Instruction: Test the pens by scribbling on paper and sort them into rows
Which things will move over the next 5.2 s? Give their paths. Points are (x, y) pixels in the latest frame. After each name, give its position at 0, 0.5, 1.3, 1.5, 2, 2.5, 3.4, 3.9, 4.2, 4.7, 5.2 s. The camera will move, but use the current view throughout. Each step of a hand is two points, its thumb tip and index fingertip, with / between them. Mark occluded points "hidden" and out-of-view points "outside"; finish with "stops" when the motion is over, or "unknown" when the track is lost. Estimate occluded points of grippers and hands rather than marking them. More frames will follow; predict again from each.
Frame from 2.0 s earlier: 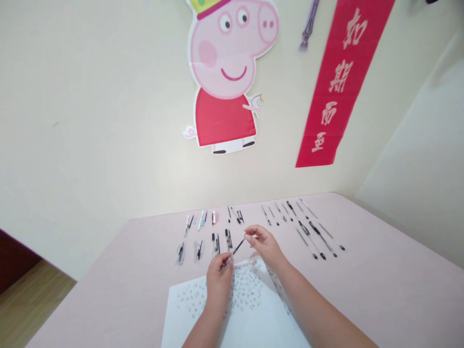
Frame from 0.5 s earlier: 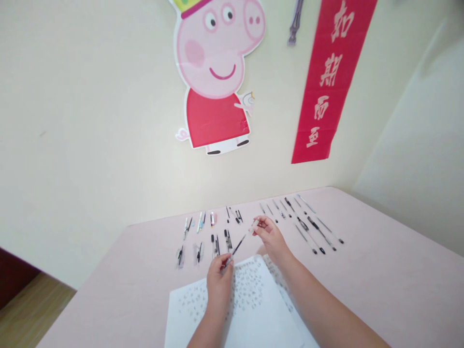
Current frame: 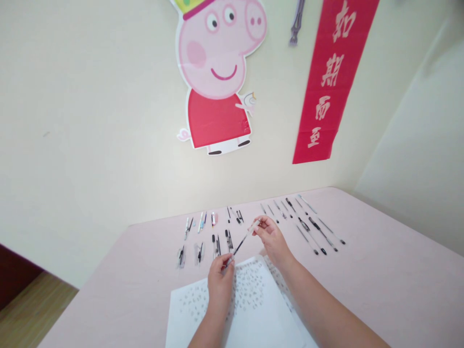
clear pen barrel piece: (253, 227) (248, 232) (242, 241) (242, 241) (241, 242) (241, 242) hidden hidden hidden hidden hidden
right hand: (254, 226)/(256, 221) (248, 232)/(251, 226) (243, 240)/(244, 236) (243, 242)/(243, 237) (243, 243)/(242, 239) (243, 244)/(241, 238) (244, 238)/(239, 235) (245, 237)/(239, 238) (243, 239)/(241, 240) (244, 240)/(239, 238) (245, 238)/(238, 237)

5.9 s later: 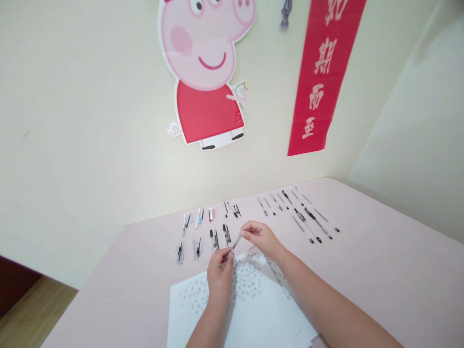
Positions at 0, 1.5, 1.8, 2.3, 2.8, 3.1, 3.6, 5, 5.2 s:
clear gel pen with black ink: (233, 247) (236, 247) (236, 247) (237, 247) (236, 247) (236, 245) (242, 245) (288, 248) (291, 245)
left hand: (232, 255)/(231, 250) (236, 256)/(235, 251) (236, 257)/(236, 252) (237, 257)/(237, 252) (236, 257)/(236, 251) (236, 256)/(236, 251) (243, 260)/(242, 253) (255, 277)/(261, 266) (262, 284)/(266, 267)
right hand: (240, 233)/(240, 236) (240, 232)/(239, 232) (241, 230)/(238, 231) (242, 229)/(237, 230) (242, 228)/(238, 230) (245, 224)/(239, 216) (249, 242)/(233, 228) (268, 254)/(268, 255) (271, 254)/(271, 253)

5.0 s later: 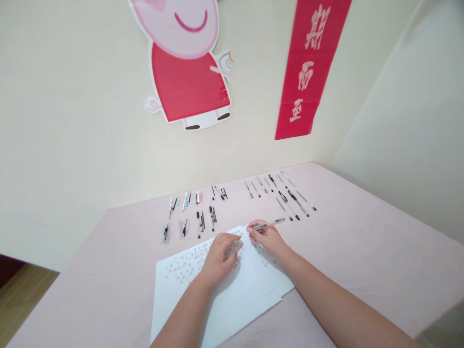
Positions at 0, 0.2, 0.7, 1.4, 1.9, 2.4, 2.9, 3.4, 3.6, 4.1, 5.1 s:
clear gel pen with black ink: (267, 224) (270, 222) (262, 233) (258, 236) (259, 236) (255, 229) (254, 231) stops
right hand: (248, 230)/(248, 231) (251, 229)/(252, 229) (250, 244)/(249, 245) (248, 245)/(246, 246) (248, 244)/(246, 246) (249, 245)/(246, 246) stops

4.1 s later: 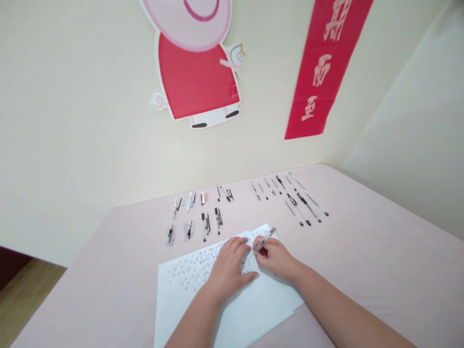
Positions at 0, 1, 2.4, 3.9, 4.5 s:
clear gel pen with black ink: (265, 240) (265, 240) (276, 231) (268, 239) (268, 239)
right hand: (258, 254)/(254, 253) (260, 255)/(255, 255) (262, 242)/(262, 243) (261, 252)/(258, 253) (262, 253)/(259, 254)

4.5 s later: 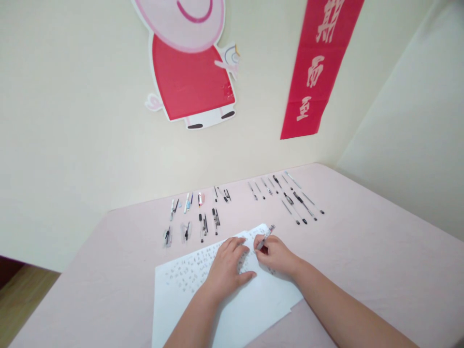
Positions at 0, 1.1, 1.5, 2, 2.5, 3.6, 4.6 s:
clear gel pen with black ink: (265, 238) (254, 253) (251, 250) (247, 244) (241, 239) (239, 235) (280, 213)
left hand: (254, 276)/(251, 253) (258, 280)/(256, 248) (258, 276)/(256, 253) (255, 272)/(255, 253) (250, 264)/(249, 247) (246, 264)/(252, 243) (245, 265)/(251, 247)
right hand: (259, 252)/(256, 253) (256, 243)/(247, 228) (258, 244)/(242, 233) (259, 254)/(238, 244) (254, 246)/(248, 242) (249, 255)/(249, 250) (288, 223)/(285, 224)

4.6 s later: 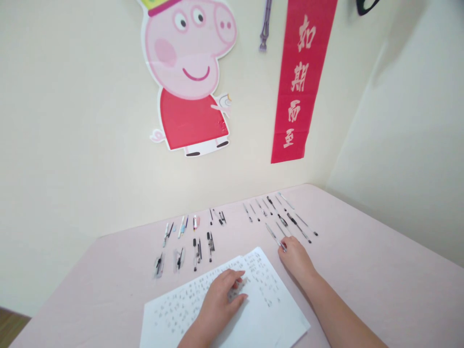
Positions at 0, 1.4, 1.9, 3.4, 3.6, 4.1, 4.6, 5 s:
left hand: (240, 297)/(246, 275) (242, 297)/(247, 277) (242, 297)/(246, 277) (241, 291)/(245, 285) (235, 293)/(239, 282) (224, 287)/(225, 279) (207, 275)/(209, 273) (208, 274)/(208, 272)
right hand: (283, 247)/(280, 248) (280, 242)/(275, 238) (279, 241)/(274, 233) (265, 259)/(257, 251) (265, 259)/(257, 251) (260, 254)/(254, 244) (214, 259)/(216, 255) (209, 256)/(212, 258)

